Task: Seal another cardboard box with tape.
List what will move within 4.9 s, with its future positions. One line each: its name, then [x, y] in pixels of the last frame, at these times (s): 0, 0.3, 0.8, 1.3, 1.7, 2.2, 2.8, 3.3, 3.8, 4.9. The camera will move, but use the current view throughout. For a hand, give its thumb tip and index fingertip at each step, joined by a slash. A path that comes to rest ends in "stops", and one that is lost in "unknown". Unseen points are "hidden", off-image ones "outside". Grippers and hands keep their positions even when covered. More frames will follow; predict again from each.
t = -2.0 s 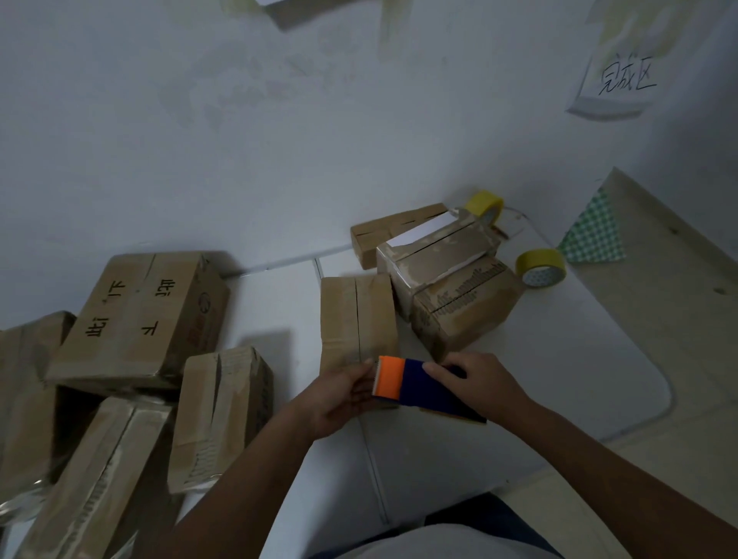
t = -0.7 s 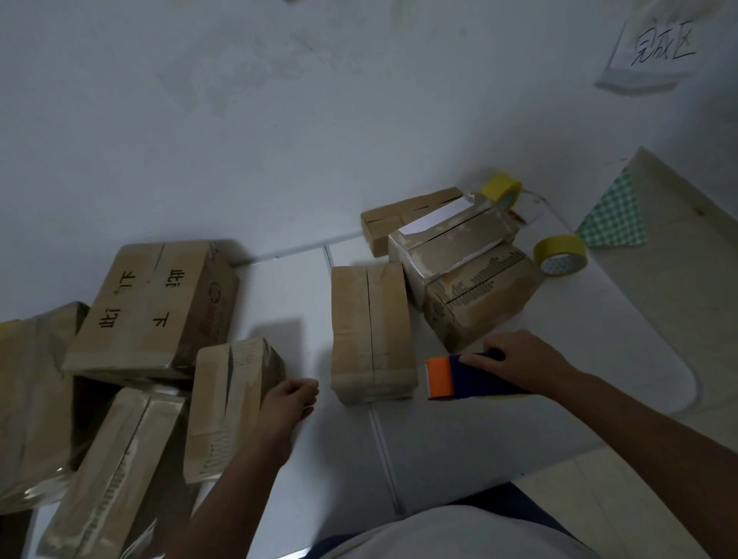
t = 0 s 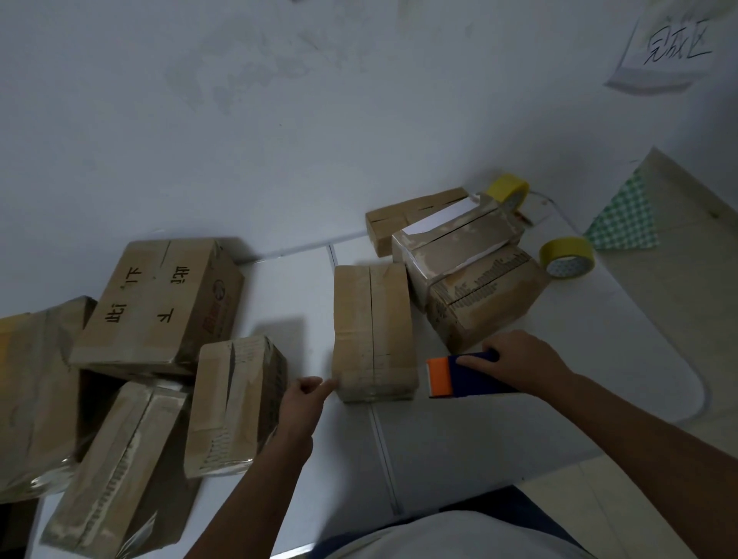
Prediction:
orange and blue tape dispenser: [470, 376] [452, 385] [436, 392] [434, 392] [433, 392] [438, 391] [461, 396] [456, 391] [488, 390] [496, 386]
plain oblong cardboard box: [375, 332] [375, 332] [375, 332] [375, 332] [375, 332] [356, 315] [366, 318] [363, 319] [362, 321] [350, 319]
left hand: [335, 378]/[324, 381] [327, 371]/[309, 371] [314, 369]/[300, 368] [277, 364]/[293, 358] [277, 350]/[278, 343] [382, 364]/[385, 333] [380, 366]/[380, 334] [400, 370]/[400, 366] [400, 371]/[399, 366] [366, 374]/[368, 342]
right hand: [459, 357]/[496, 367] [444, 366]/[484, 381] [430, 371]/[467, 387] [429, 372]/[465, 388] [427, 372]/[464, 389] [434, 373]/[471, 388] [456, 378]/[494, 390] [453, 373]/[481, 378] [485, 369]/[512, 379] [418, 381]/[412, 382]

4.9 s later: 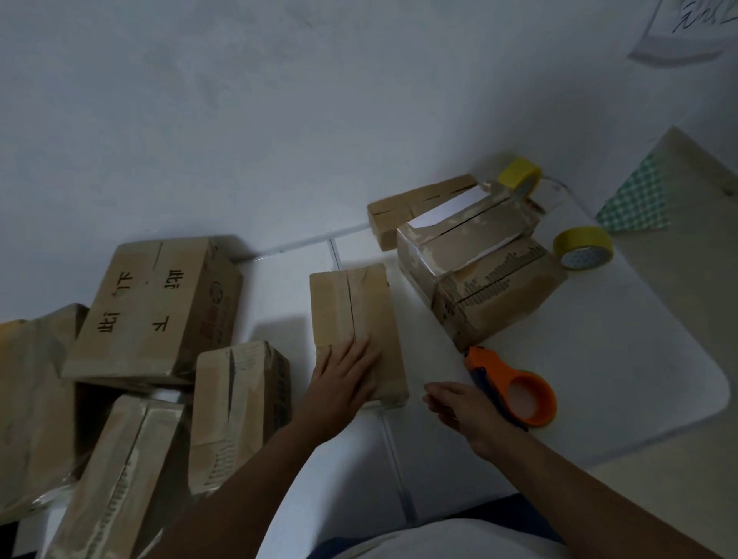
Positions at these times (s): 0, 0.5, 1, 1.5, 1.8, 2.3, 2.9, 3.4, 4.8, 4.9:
plain oblong cardboard box: [357, 335] [356, 335] [357, 333] [356, 333] [356, 334] [355, 335] [355, 334] [376, 341] [382, 344] [383, 343]
left hand: [374, 381]/[375, 347] [383, 399]/[374, 352] [402, 403]/[383, 353] [395, 400]/[389, 347] [394, 398]/[387, 347] [392, 400]/[387, 345] [395, 401]/[387, 347] [406, 422]/[410, 365] [337, 410]/[339, 410] [340, 410]/[344, 409]
right hand: [429, 386]/[423, 387] [430, 382]/[426, 388] [430, 376]/[429, 384] [422, 367]/[426, 377] [418, 370]/[414, 376] [415, 377]/[407, 365] [425, 383]/[413, 353] [419, 404]/[425, 397] [371, 419]/[359, 375] [370, 418]/[359, 374]

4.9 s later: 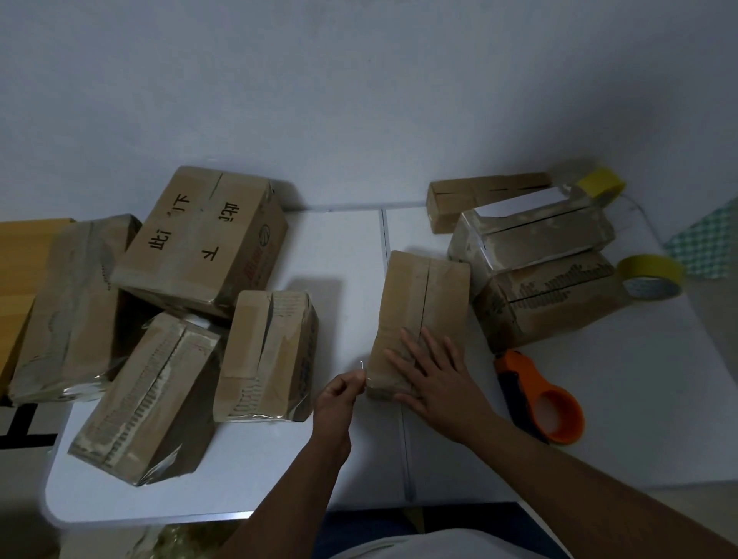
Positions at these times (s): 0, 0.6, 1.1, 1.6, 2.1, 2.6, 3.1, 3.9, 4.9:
orange and blue tape dispenser: [539, 399] [539, 399] [539, 399] [539, 399] [539, 399] [539, 399] [547, 397] [521, 395] [477, 357]
plain oblong cardboard box: [421, 324] [420, 323] [421, 325] [421, 324] [395, 336] [397, 318] [404, 297] [413, 299] [421, 286]
left hand: [366, 378]/[370, 378] [368, 367]/[368, 367] [369, 400]/[376, 366] [394, 397]/[380, 339] [441, 385]/[413, 311] [420, 368]/[423, 308] [399, 361]/[419, 304] [435, 366]/[439, 320] [440, 327]/[448, 334]
right hand: [397, 393]/[393, 348] [397, 391]/[394, 349] [397, 393]/[395, 351] [401, 386]/[392, 347] [465, 358]/[465, 341] [453, 355]/[455, 339] [510, 366]/[517, 367] [544, 402]/[549, 410] [494, 340]/[504, 358]

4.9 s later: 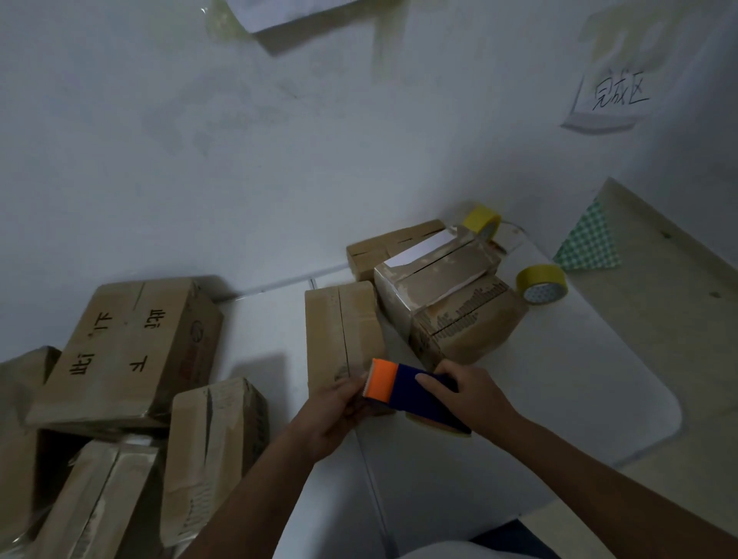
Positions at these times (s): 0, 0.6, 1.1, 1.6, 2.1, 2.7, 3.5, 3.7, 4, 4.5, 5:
orange and blue tape dispenser: [414, 394] [408, 394] [450, 395] [436, 388] [418, 404] [419, 400] [418, 402] [417, 404] [408, 417] [423, 421] [439, 414]
left hand: [370, 377]/[380, 381] [355, 382]/[368, 387] [290, 405]/[297, 406] [291, 405]/[296, 408] [304, 387]/[285, 388] [277, 383]/[279, 395] [272, 356]/[279, 351] [357, 376]/[363, 344] [353, 397]/[361, 365] [359, 388]/[366, 360] [367, 397]/[370, 368]
right hand: [419, 374]/[435, 388] [407, 377]/[433, 389] [443, 381]/[469, 385] [426, 373]/[461, 375] [411, 386]/[445, 397] [412, 384]/[446, 395] [412, 388]/[445, 397] [412, 387]/[443, 396] [403, 400]/[434, 414] [424, 408]/[455, 415] [436, 392]/[459, 397]

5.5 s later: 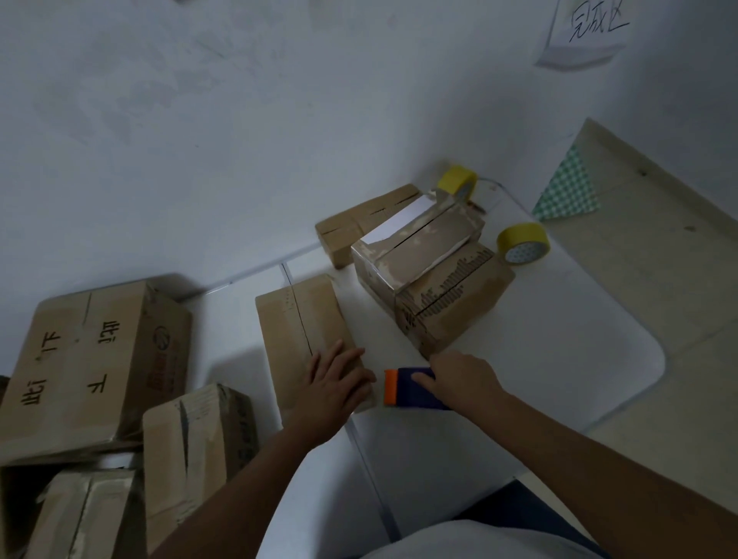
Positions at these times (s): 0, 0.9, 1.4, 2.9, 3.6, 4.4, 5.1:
orange and blue tape dispenser: [417, 388] [451, 393] stops
plain oblong cardboard box: [312, 348] [313, 350] [313, 349] [312, 349] [311, 348] [330, 354] [340, 357]
left hand: [366, 386]/[370, 377] [365, 384]/[371, 362] [350, 406]/[341, 362] [354, 410]/[350, 361] [353, 414]/[349, 363] [362, 428]/[367, 373] [273, 440]/[303, 435]
right hand: [416, 368]/[438, 368] [389, 376]/[382, 387] [398, 378]/[395, 384] [372, 369]/[370, 374] [388, 397]/[374, 388] [370, 412]/[383, 385] [357, 431]/[338, 387]

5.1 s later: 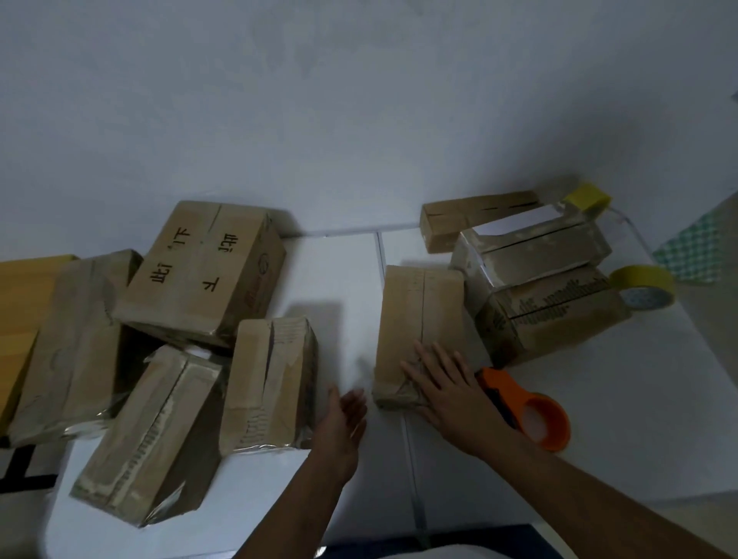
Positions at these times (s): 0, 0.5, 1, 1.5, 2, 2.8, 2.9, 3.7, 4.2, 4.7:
plain oblong cardboard box: [420, 335] [420, 336] [421, 335] [421, 336] [415, 335] [403, 340] [403, 342] [343, 276] [326, 264] [318, 269]
left hand: [338, 387]/[365, 393] [370, 389]/[374, 392] [377, 382]/[370, 377] [373, 385]/[387, 380] [377, 356]/[370, 326] [410, 356]/[412, 320] [410, 356]/[412, 321] [373, 282]/[359, 249] [355, 308]/[365, 271] [288, 377]/[301, 343]
right hand: [417, 409]/[411, 362] [417, 403]/[405, 359] [417, 403]/[407, 359] [417, 404]/[406, 359] [407, 398]/[396, 356] [435, 282]/[435, 278] [433, 290]/[432, 281] [434, 306]/[433, 297] [419, 326]/[415, 320] [316, 436]/[306, 440]

